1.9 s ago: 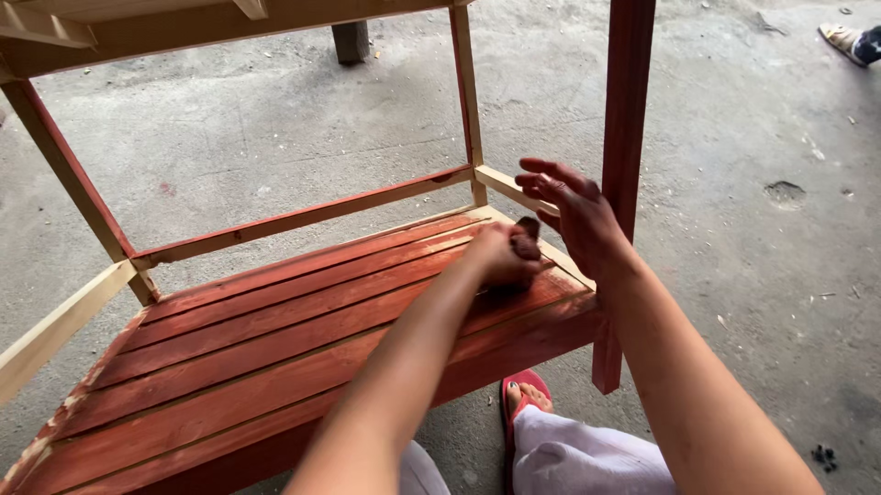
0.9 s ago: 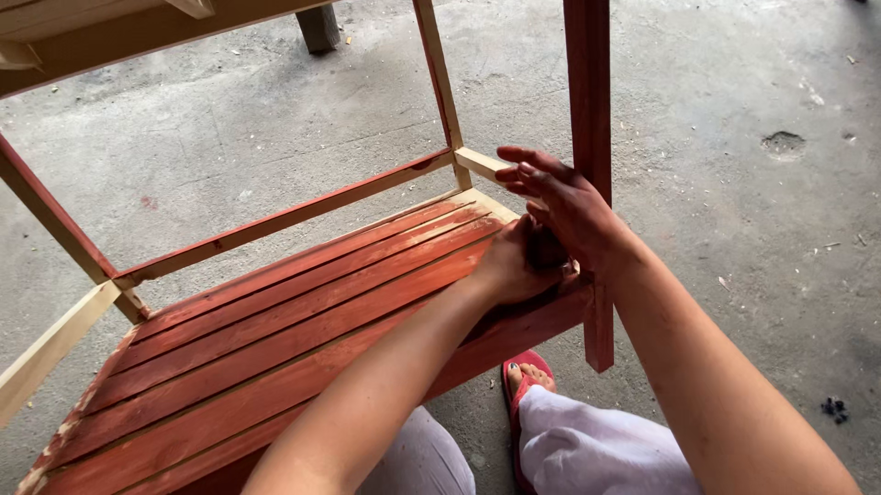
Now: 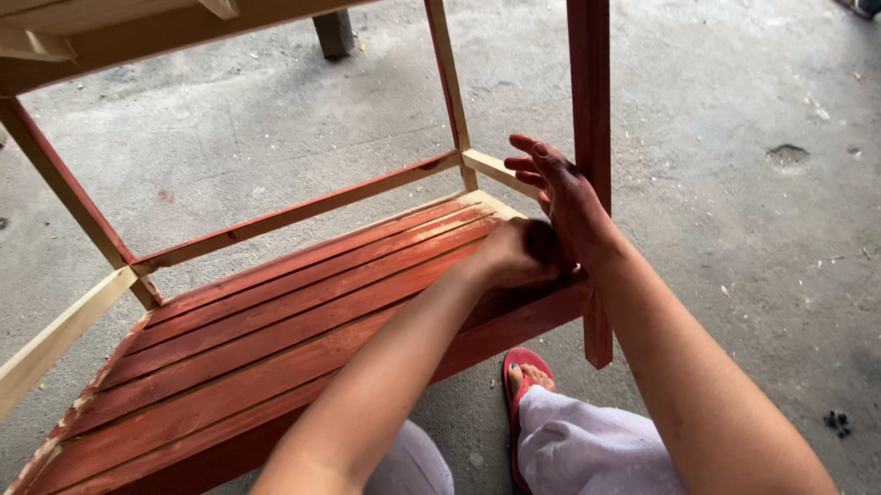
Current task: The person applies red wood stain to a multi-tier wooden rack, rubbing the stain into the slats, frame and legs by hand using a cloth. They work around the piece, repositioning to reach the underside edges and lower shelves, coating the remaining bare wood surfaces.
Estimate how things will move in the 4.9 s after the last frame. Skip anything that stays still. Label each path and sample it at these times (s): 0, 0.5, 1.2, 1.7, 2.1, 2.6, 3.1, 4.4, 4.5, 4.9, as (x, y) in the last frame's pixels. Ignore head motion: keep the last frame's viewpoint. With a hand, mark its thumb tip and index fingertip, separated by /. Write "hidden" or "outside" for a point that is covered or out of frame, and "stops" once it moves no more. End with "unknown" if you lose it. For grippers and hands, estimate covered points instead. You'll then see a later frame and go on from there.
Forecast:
red-stained wadded cloth: (545, 245) (395, 284) (526, 229) (379, 248) (504, 204) (404, 241) (366, 251) (453, 201) (479, 191) (411, 208)
left hand: (555, 275)/(555, 256) (402, 312)/(393, 265) (533, 253)/(529, 228) (394, 264)/(383, 241) (519, 221)/(502, 199) (410, 268)/(398, 246) (382, 264)/(367, 248) (466, 213)/(459, 201) (491, 195)/(482, 183) (422, 219)/(404, 205)
right hand: (540, 149)/(511, 143) (531, 131)/(494, 140) (541, 139)/(499, 145) (514, 122)/(476, 131) (517, 134)/(490, 140) (522, 139)/(493, 142) (493, 135)/(467, 145) (461, 130)/(455, 128) (465, 132)/(460, 130) (469, 136)/(464, 127)

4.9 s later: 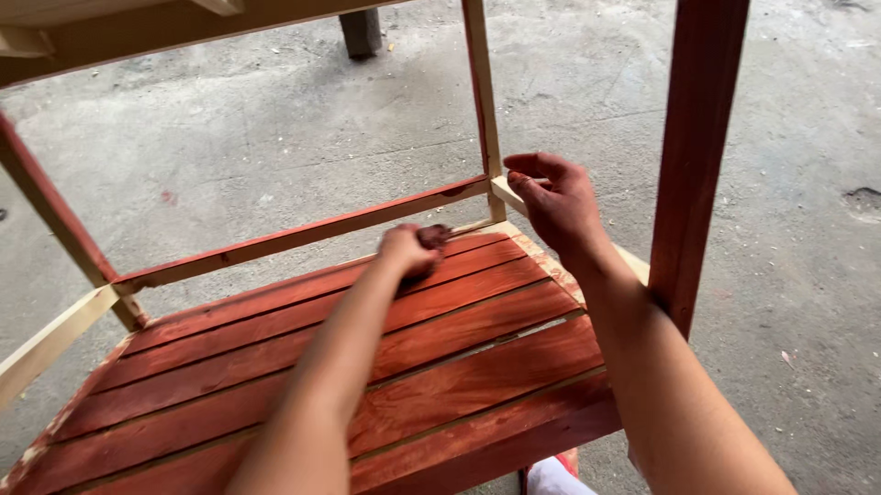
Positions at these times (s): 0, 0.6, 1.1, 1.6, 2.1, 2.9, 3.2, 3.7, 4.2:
red-stained wadded cloth: (431, 239) (356, 266) (494, 213) (429, 229) (499, 217) (287, 281) (502, 239) (260, 313) (234, 359)
left hand: (442, 254)/(423, 234) (367, 290)/(334, 245) (506, 229)/(487, 207) (436, 243)/(418, 226) (512, 232)/(494, 212) (306, 295)/(281, 289) (512, 258)/(495, 231) (261, 343)/(248, 321) (249, 386)/(231, 362)
right hand: (512, 175)/(506, 162) (478, 189)/(473, 175) (498, 158)/(490, 139) (495, 171)/(484, 151) (498, 178)/(483, 155) (502, 167)/(490, 147) (514, 175)/(503, 155) (443, 210)/(424, 190) (400, 265)/(392, 243)

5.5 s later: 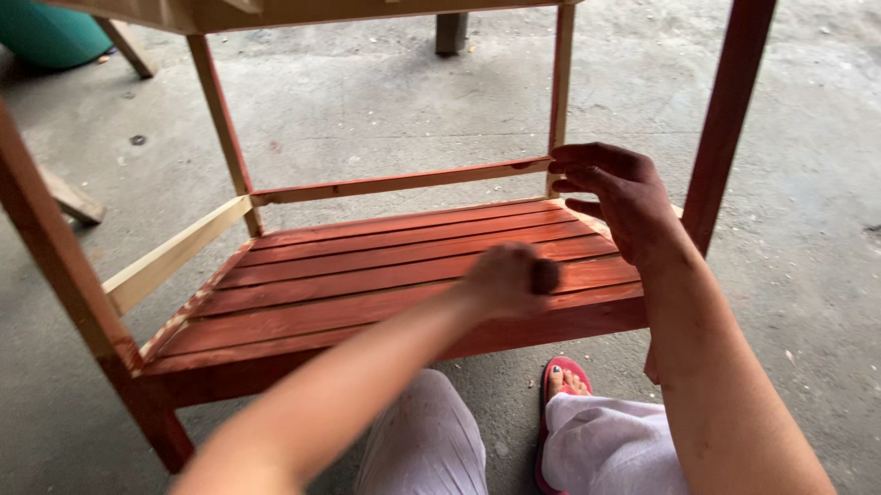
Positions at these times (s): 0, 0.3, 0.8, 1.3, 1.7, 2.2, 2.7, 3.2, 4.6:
red-stained wadded cloth: (542, 276) (617, 244) (600, 199) (626, 215) (582, 186) (563, 169) (546, 163) (550, 153) (578, 165)
left hand: (546, 305)/(533, 273) (623, 262)/(593, 232) (626, 191)/(582, 194) (653, 208)/(628, 239) (611, 161)/(596, 180) (582, 159)/(584, 165) (500, 153)/(533, 170) (523, 197)/(497, 207) (571, 239)/(534, 222)
right hand: (573, 169)/(558, 156) (743, 134)/(726, 108) (807, 148)/(797, 122) (792, 118)/(781, 92) (666, 125)/(648, 100) (608, 125)/(606, 103) (577, 131)/(561, 135) (550, 176)/(536, 159) (584, 195)/(579, 200)

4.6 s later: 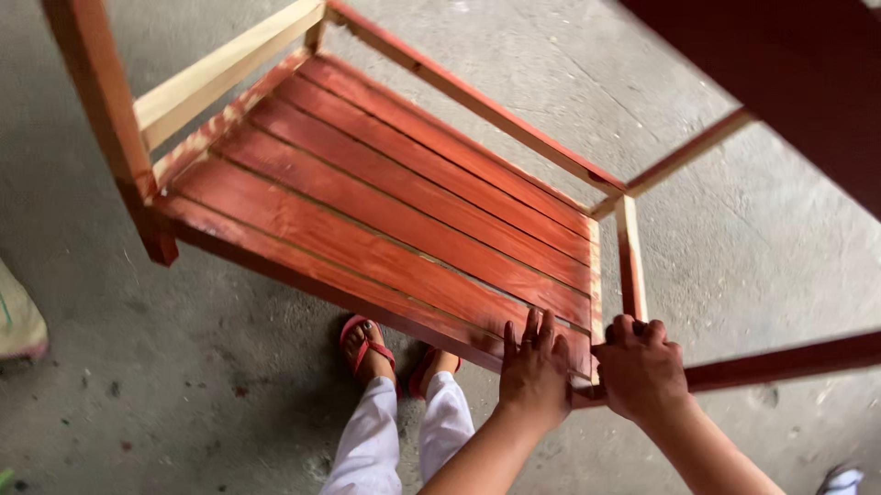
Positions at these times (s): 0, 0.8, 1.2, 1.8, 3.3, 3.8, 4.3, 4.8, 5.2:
red-stained wadded cloth: (630, 334) (701, 371) (638, 315) (670, 397) hidden hidden hidden hidden hidden
three-tier slatted wooden rack: (743, 41) (743, 41) (743, 41) (743, 41) (743, 41) (743, 41) (743, 41) (743, 41) outside
left hand: (565, 380)/(555, 331) (623, 392)/(621, 368) (597, 404)/(585, 381) (657, 427)/(659, 397) unknown
right hand: (608, 365)/(602, 357) (685, 385)/(682, 367) (623, 329)/(624, 306) (665, 411)/(656, 382) unknown

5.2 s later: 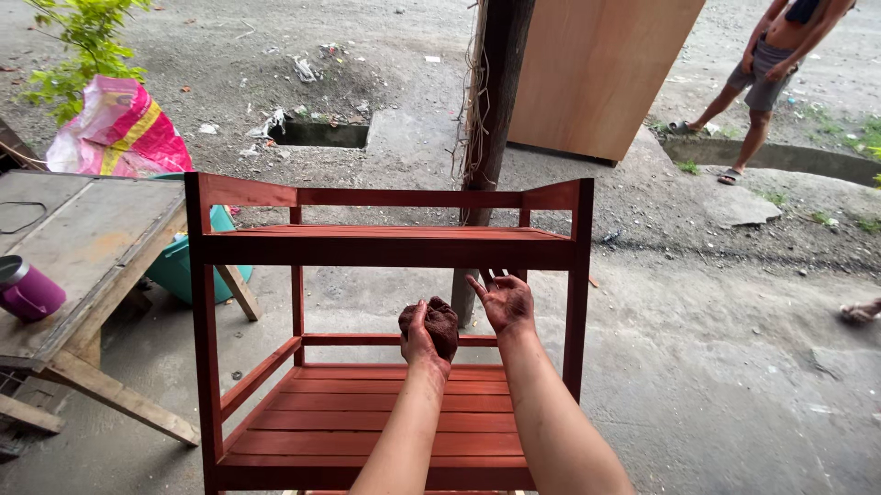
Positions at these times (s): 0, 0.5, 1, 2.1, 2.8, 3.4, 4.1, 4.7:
red-stained wadded cloth: (435, 327) (443, 344) (449, 438) outside outside outside outside outside
three-tier slatted wooden rack: (388, 401) (385, 412) (382, 462) outside outside outside outside outside
left hand: (422, 300)/(417, 310) (430, 316)/(426, 321) (431, 406)/(432, 402) outside outside outside outside outside
right hand: (499, 278)/(496, 261) (501, 294)/(501, 284) (513, 360)/(519, 316) outside/(564, 470) outside outside outside outside

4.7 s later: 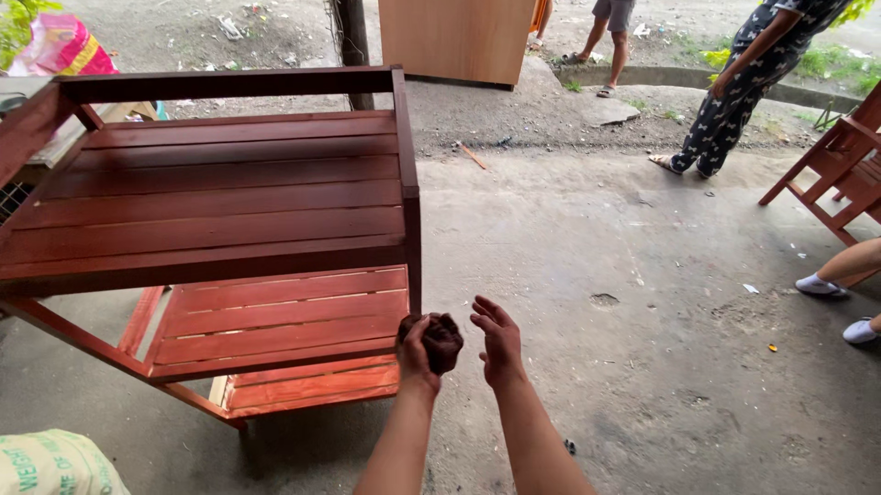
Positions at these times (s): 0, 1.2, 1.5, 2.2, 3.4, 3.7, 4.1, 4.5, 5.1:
red-stained wadded cloth: (436, 341) (483, 243) (457, 236) (432, 299) (396, 287) (396, 317) (396, 285) (408, 280) (402, 281)
left hand: (423, 318)/(429, 314) (472, 226)/(464, 235) (443, 228)/(445, 232) (413, 306)/(415, 309) (383, 321)/(378, 321) (386, 322)/(383, 320) (396, 315)/(396, 312) stops
right hand: (474, 319)/(477, 299) (501, 224)/(493, 225) (467, 222)/(456, 227) (430, 293)/(411, 290) (390, 290)/(386, 289) (394, 319)/(387, 319) (389, 285)/(385, 283) (400, 278)/(395, 276) (407, 279)/(390, 277)

